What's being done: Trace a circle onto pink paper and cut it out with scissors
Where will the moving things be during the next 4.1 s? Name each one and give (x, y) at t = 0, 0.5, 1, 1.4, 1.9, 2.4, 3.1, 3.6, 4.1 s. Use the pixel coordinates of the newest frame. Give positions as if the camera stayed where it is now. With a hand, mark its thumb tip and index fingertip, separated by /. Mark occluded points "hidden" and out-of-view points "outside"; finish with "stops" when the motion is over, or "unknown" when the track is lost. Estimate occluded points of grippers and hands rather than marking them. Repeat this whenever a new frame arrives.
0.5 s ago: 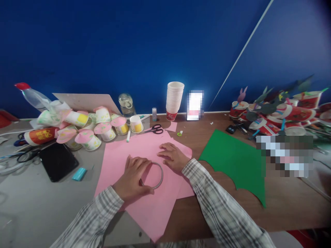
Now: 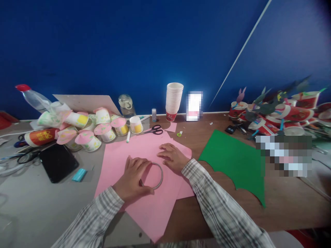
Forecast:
left hand: (154, 193)/(152, 163) (153, 194)/(152, 163) (154, 197)/(152, 161) (141, 181)/(141, 157) (140, 193)/(144, 164) (140, 193)/(144, 165) (141, 184)/(143, 163) (150, 194)/(150, 167) (153, 195)/(152, 168)
right hand: (163, 162)/(156, 156) (155, 181)/(147, 163) (150, 194)/(144, 160) (153, 191)/(145, 160) (154, 192)/(145, 167) (155, 193)/(145, 168) (155, 193)/(145, 167) (154, 192)/(145, 169) (153, 191)/(144, 161)

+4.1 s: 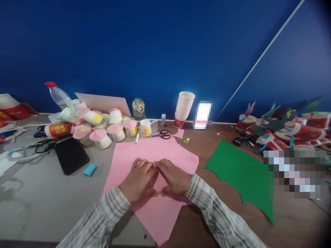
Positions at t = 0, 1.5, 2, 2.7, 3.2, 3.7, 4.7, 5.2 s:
white marker with green end: (138, 137) (138, 137) (149, 141) (171, 150) (172, 152) (173, 156) (178, 165) (189, 158)
pale yellow marker cap: (137, 142) (137, 142) (146, 144) (164, 149) (163, 152) (159, 162) (163, 171) (116, 168)
left hand: (160, 197)/(160, 171) (165, 178)/(170, 179) (166, 181)/(169, 175) (156, 192)/(168, 174) (160, 197)/(167, 171) (162, 166)/(160, 160) (160, 176)/(155, 178) (128, 172)/(130, 173)
right hand: (159, 193)/(153, 163) (143, 143)/(138, 142) (136, 138)/(133, 139) (184, 145)/(182, 151) (184, 145)/(183, 153) (186, 150)/(183, 154) (172, 161)/(167, 168) unknown

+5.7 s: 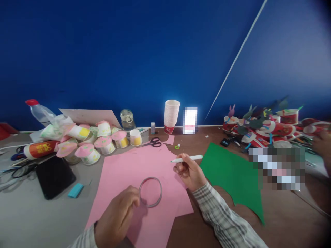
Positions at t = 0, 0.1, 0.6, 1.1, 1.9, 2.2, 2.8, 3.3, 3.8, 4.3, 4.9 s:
white marker with green end: (187, 158) (187, 159) (188, 158) (182, 162) (167, 183) (162, 188) (162, 189) (173, 168) (159, 161) (154, 162) (150, 163)
left hand: (133, 202)/(137, 207) (140, 200)/(142, 199) (157, 215)/(150, 176) (158, 212)/(152, 182) (157, 213)/(152, 183) (157, 212)/(152, 186) (153, 203)/(152, 186) stops
right hand: (184, 154)/(180, 158) (183, 155)/(179, 158) (184, 154)/(180, 158) (182, 157)/(172, 160) (159, 185)/(152, 176) (158, 197)/(148, 179) (157, 199)/(148, 180) (166, 170)/(159, 161) (155, 159)/(157, 163) (150, 161)/(154, 166) (145, 164)/(150, 170)

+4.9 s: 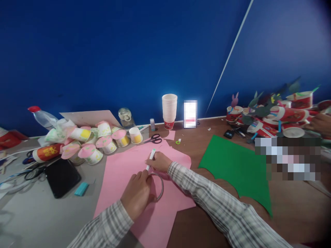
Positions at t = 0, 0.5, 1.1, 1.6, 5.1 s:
white marker with green end: (151, 160) (157, 160) (176, 183) (168, 235) (126, 174)
right hand: (146, 161)/(150, 167) (153, 160)/(156, 164) (168, 181)/(171, 186) (162, 237)/(154, 233) (126, 187)/(132, 181)

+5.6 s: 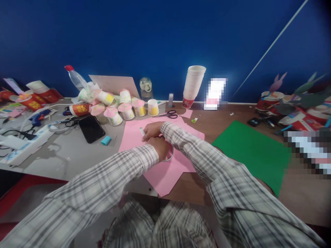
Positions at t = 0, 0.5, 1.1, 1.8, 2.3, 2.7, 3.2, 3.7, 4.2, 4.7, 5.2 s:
metal ring: (165, 153) (166, 151) (165, 150) (168, 133) (164, 121) (158, 121) stops
white marker with green end: (143, 133) (159, 126) (193, 122) (183, 124) (177, 112) (174, 107) (160, 105) (159, 109) (152, 111) (150, 112) (143, 116)
left hand: (164, 160)/(165, 146) (167, 158)/(163, 150) (166, 157)/(162, 151) (145, 131)/(149, 125) (145, 123)/(148, 120) (141, 119)/(145, 121) (143, 122)/(147, 120) (144, 123)/(146, 123) (137, 120)/(136, 120) (140, 121)/(140, 121) (137, 122)/(139, 122)
right hand: (141, 141)/(148, 140) (155, 127)/(160, 132) (186, 125)/(181, 125) (180, 131)/(177, 122) (175, 120)/(174, 113) (174, 113)/(171, 109) (168, 113)/(163, 113) (167, 114)/(162, 117) (159, 122)/(156, 120) (155, 124)/(152, 121) (149, 132)/(140, 127)

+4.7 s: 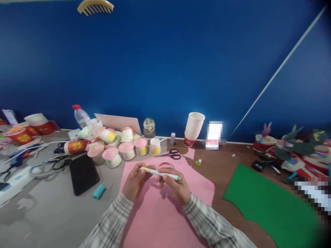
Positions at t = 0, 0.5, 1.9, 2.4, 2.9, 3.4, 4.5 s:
metal ring: (166, 171) (166, 171) (167, 187) (177, 176) (186, 168) stops
white marker with green end: (163, 174) (159, 187) (169, 160) stops
pale yellow marker cap: (145, 169) (144, 174) (164, 160) stops
pink paper sheet: (163, 205) (163, 205) (160, 209) (161, 206) (161, 208) (161, 208) (140, 173)
left hand: (145, 170)/(144, 168) (143, 173)/(144, 170) (145, 187)/(155, 179) (147, 179)/(152, 176) (148, 179)/(153, 176) (146, 178)/(151, 174) (135, 175)/(143, 172)
right hand: (164, 176)/(159, 172) (158, 190)/(148, 185) (165, 176)/(164, 161) (171, 179)/(170, 162) (165, 175)/(165, 165) (156, 202)/(154, 176) (159, 180)/(153, 167)

